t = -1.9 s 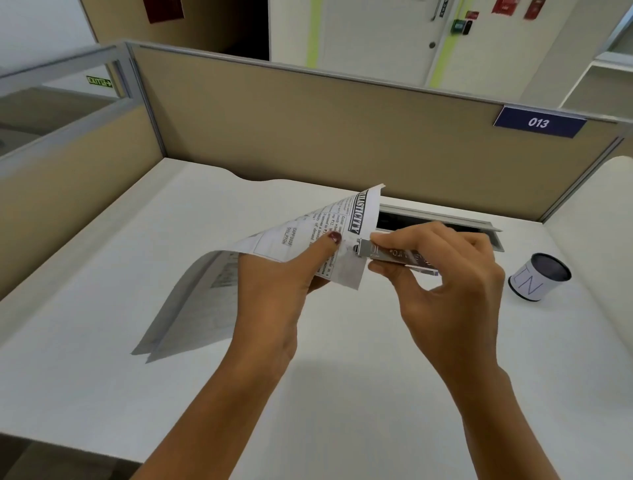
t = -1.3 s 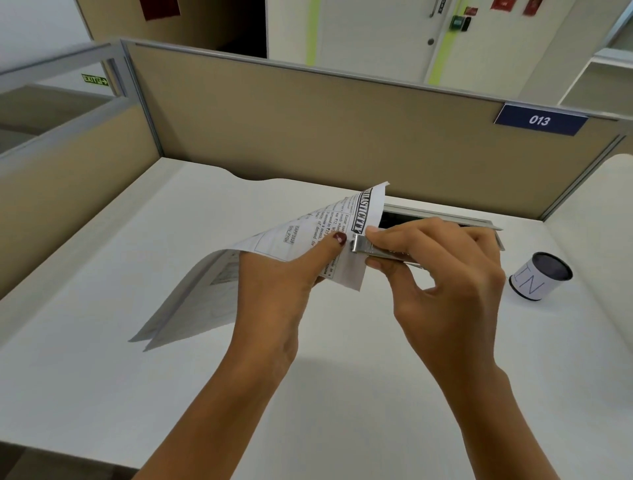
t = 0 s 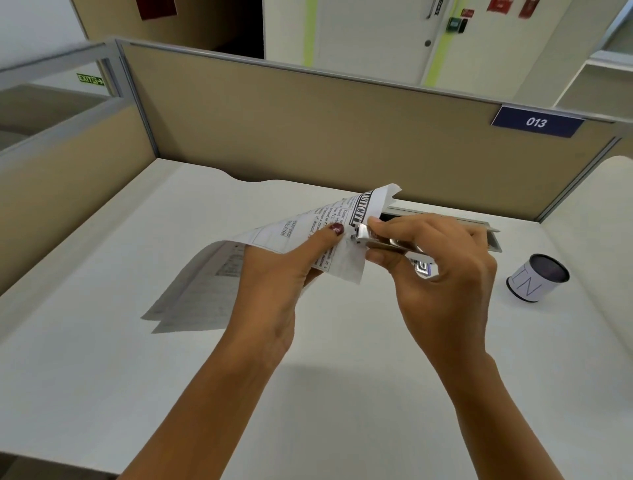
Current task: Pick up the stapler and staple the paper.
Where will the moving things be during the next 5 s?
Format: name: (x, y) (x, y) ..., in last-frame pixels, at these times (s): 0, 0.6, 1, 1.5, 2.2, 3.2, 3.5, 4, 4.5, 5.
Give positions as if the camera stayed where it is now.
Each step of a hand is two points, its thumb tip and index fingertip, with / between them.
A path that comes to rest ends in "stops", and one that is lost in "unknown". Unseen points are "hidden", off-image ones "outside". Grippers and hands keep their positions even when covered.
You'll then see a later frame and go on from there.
printed paper sheets: (267, 247) (268, 249) (279, 246) (268, 243) (267, 242) (307, 254) (295, 245) (272, 243) (277, 244) (280, 247)
left hand: (337, 227)/(306, 211) (336, 231)/(303, 216) (337, 232)/(312, 219) (339, 232)/(317, 217) (342, 231)/(313, 210) (347, 243)/(352, 236) (343, 236)/(340, 219) (344, 246)/(323, 210) (348, 247)/(330, 214) (345, 252)/(341, 228)
right hand: (369, 243)/(377, 228) (369, 235)/(369, 231) (371, 224)/(366, 239) (373, 239)/(379, 224) (375, 229)/(373, 229) (380, 220)/(376, 235) (377, 237)/(384, 227) (381, 237)/(383, 232) (383, 229)/(384, 232) (381, 237)/(380, 232)

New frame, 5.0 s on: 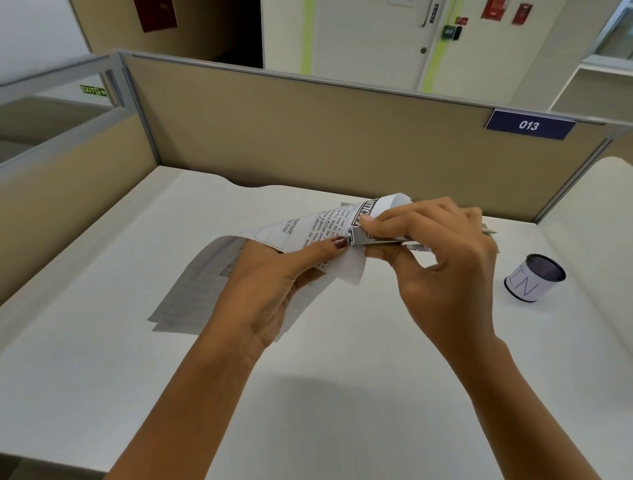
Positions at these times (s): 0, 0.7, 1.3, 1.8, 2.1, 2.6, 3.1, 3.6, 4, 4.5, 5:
printed paper sheets: (277, 244) (295, 249) (297, 250) (316, 264) (315, 267) (304, 258) (308, 269) (302, 262) (302, 264) (311, 278) (319, 280)
silver and blue stapler: (390, 240) (388, 243) (394, 242) (416, 239) (401, 244) (391, 247) (394, 249) (393, 243) (387, 249) (399, 256) (420, 253)
left hand: (338, 248)/(335, 226) (347, 236)/(334, 224) (344, 247)/(345, 228) (350, 246)/(353, 234) (342, 242)/(337, 229) (339, 238)/(332, 231) (339, 242)/(334, 241) (332, 237)/(332, 234) (337, 238)/(335, 234) (345, 247)/(348, 254) (338, 249)/(342, 251)
right hand: (373, 234)/(372, 230) (384, 224)/(378, 231) (375, 240)/(377, 234) (415, 224)/(411, 243) (386, 245)/(387, 232) (381, 239)/(377, 243) (377, 239)/(372, 256) (377, 241)/(379, 235) (376, 238)/(372, 242) (381, 255)/(378, 267) (413, 253)/(406, 232)

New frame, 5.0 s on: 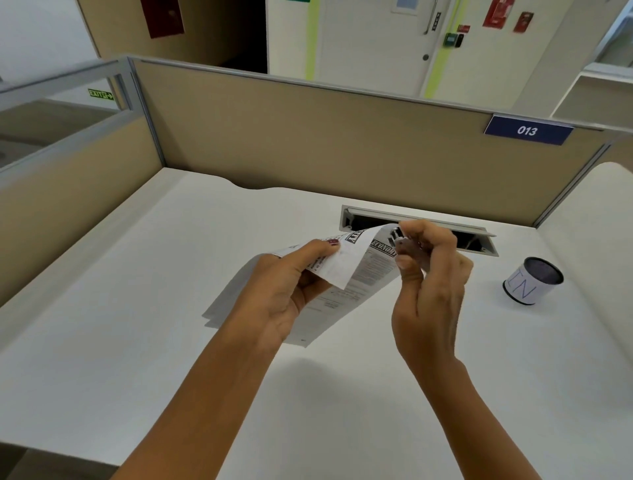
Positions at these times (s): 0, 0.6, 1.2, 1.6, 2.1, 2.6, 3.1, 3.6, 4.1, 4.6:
printed paper sheets: (316, 275) (316, 293) (338, 303) (323, 296) (342, 283) (334, 280) (340, 264) (338, 255) (337, 316) (354, 330)
silver and blue stapler: (413, 249) (392, 279) (406, 248) (404, 246) (369, 266) (346, 268) (343, 262) (348, 260) (348, 274) (336, 292)
left hand: (336, 246)/(340, 247) (333, 253)/(338, 256) (345, 232)/(340, 230) (336, 233)/(331, 234) (328, 234)/(324, 229) (330, 234)/(330, 232) (330, 235)/(332, 231) (330, 240)/(335, 239) (332, 254)/(336, 262) (323, 284)/(324, 289)
right hand: (407, 249)/(400, 229) (366, 264)/(362, 248) (365, 243)/(368, 246) (390, 244)/(400, 218) (356, 255)/(369, 231) (338, 254)/(354, 236) (336, 250)/(353, 232) (339, 255)/(354, 238) (337, 266)/(346, 256) (327, 289)/(329, 280)

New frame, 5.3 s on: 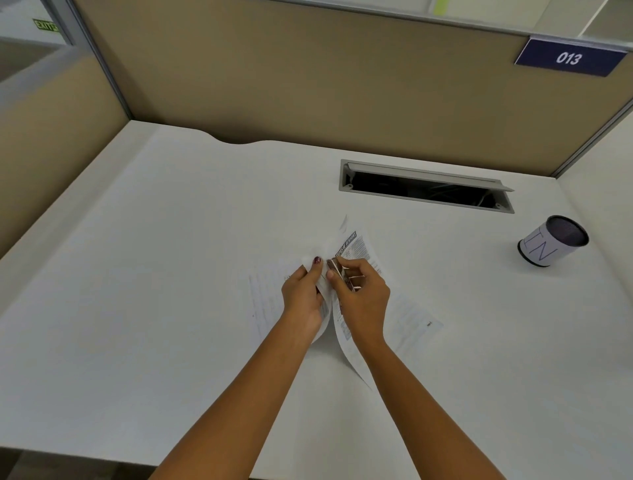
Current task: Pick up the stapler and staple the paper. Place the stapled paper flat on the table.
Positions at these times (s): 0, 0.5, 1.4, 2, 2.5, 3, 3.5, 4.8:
printed paper sheets: (341, 307) (344, 307) (339, 290) (343, 310) (347, 312) (345, 310) (325, 305) (295, 305)
silver and blue stapler: (345, 275) (347, 277) (344, 277) (336, 275) (368, 273) (372, 273) (373, 287) (373, 324)
left hand: (323, 261)/(327, 260) (325, 262)/(329, 262) (327, 264)/(333, 260) (325, 261)/(329, 260) (320, 260)/(323, 261) (308, 260)/(316, 266) (277, 257)/(287, 261) (236, 256)/(251, 262)
right hand: (331, 268)/(338, 258) (333, 271)/(340, 260) (332, 268)/(338, 261) (334, 264)/(334, 262) (355, 264)/(365, 255) (362, 265)/(374, 255) (376, 269)/(382, 265) (376, 287)/(378, 274)

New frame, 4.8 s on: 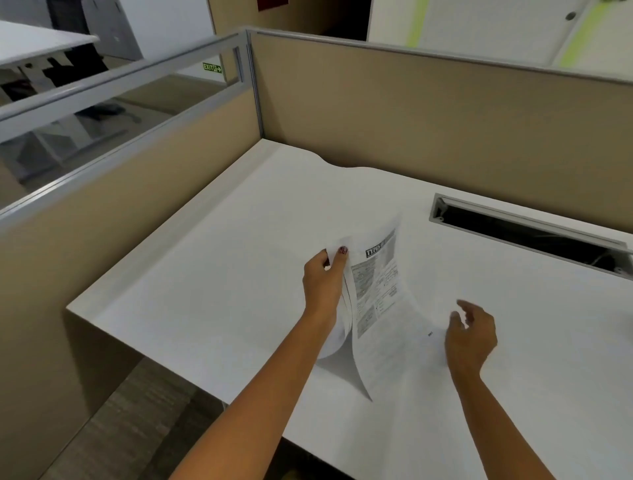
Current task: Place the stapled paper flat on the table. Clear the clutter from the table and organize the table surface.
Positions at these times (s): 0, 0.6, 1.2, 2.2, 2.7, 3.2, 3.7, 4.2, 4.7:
printed paper sheets: (378, 307) (369, 298) (374, 323) (367, 324) stops
tiny metal staple: hidden hidden hidden hidden hidden (167, 245) (170, 254) (213, 245) (323, 252)
left hand: (342, 248)/(351, 258) (321, 212)/(332, 219) (328, 312)/(330, 298) (227, 299)/(216, 280) (202, 302)/(181, 286) (200, 301)/(181, 287) (201, 301)/(181, 287) (199, 303)/(179, 289) (283, 288)/(267, 270)
right hand: (457, 315)/(462, 302) (404, 285)/(400, 267) (408, 311)/(414, 304) (303, 273)/(303, 263) (199, 250)/(197, 249) (175, 240)/(172, 241) (174, 241)/(173, 243) (220, 233)/(219, 234) (330, 249)/(329, 246)

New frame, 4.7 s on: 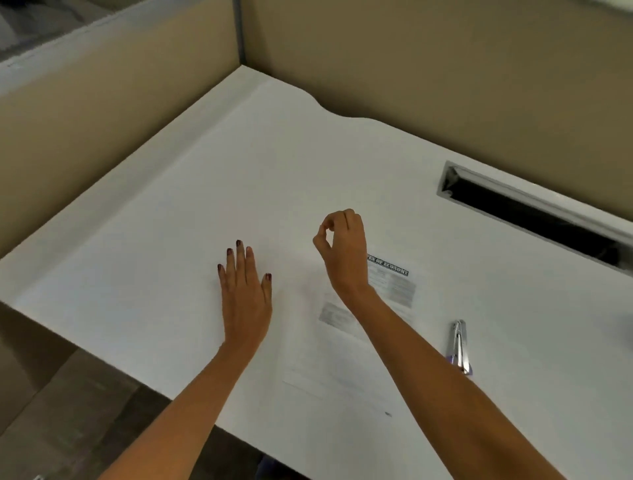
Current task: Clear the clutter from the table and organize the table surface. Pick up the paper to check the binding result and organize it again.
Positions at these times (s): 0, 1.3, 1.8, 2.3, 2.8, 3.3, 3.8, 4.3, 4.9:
printed paper sheets: (358, 332) (358, 332) (358, 332) (358, 332) (358, 332) (364, 318) (362, 331) (372, 320) (410, 258)
tiny metal staple: (318, 236) outside outside hidden hidden hidden hidden hidden hidden
left hand: (265, 274)/(246, 250) (532, 380)/(536, 339) (533, 382)/(528, 343) (525, 361)/(541, 336) (419, 312)/(419, 285) (357, 337)/(320, 295) (373, 342)/(337, 290) (343, 330)/(316, 297) (368, 263)/(357, 253)
right hand: (327, 232)/(325, 228) outside outside outside (470, 331)/(481, 317) (389, 350)/(421, 346) (381, 345)/(418, 345) (407, 337)/(423, 321) (446, 307)/(473, 302)

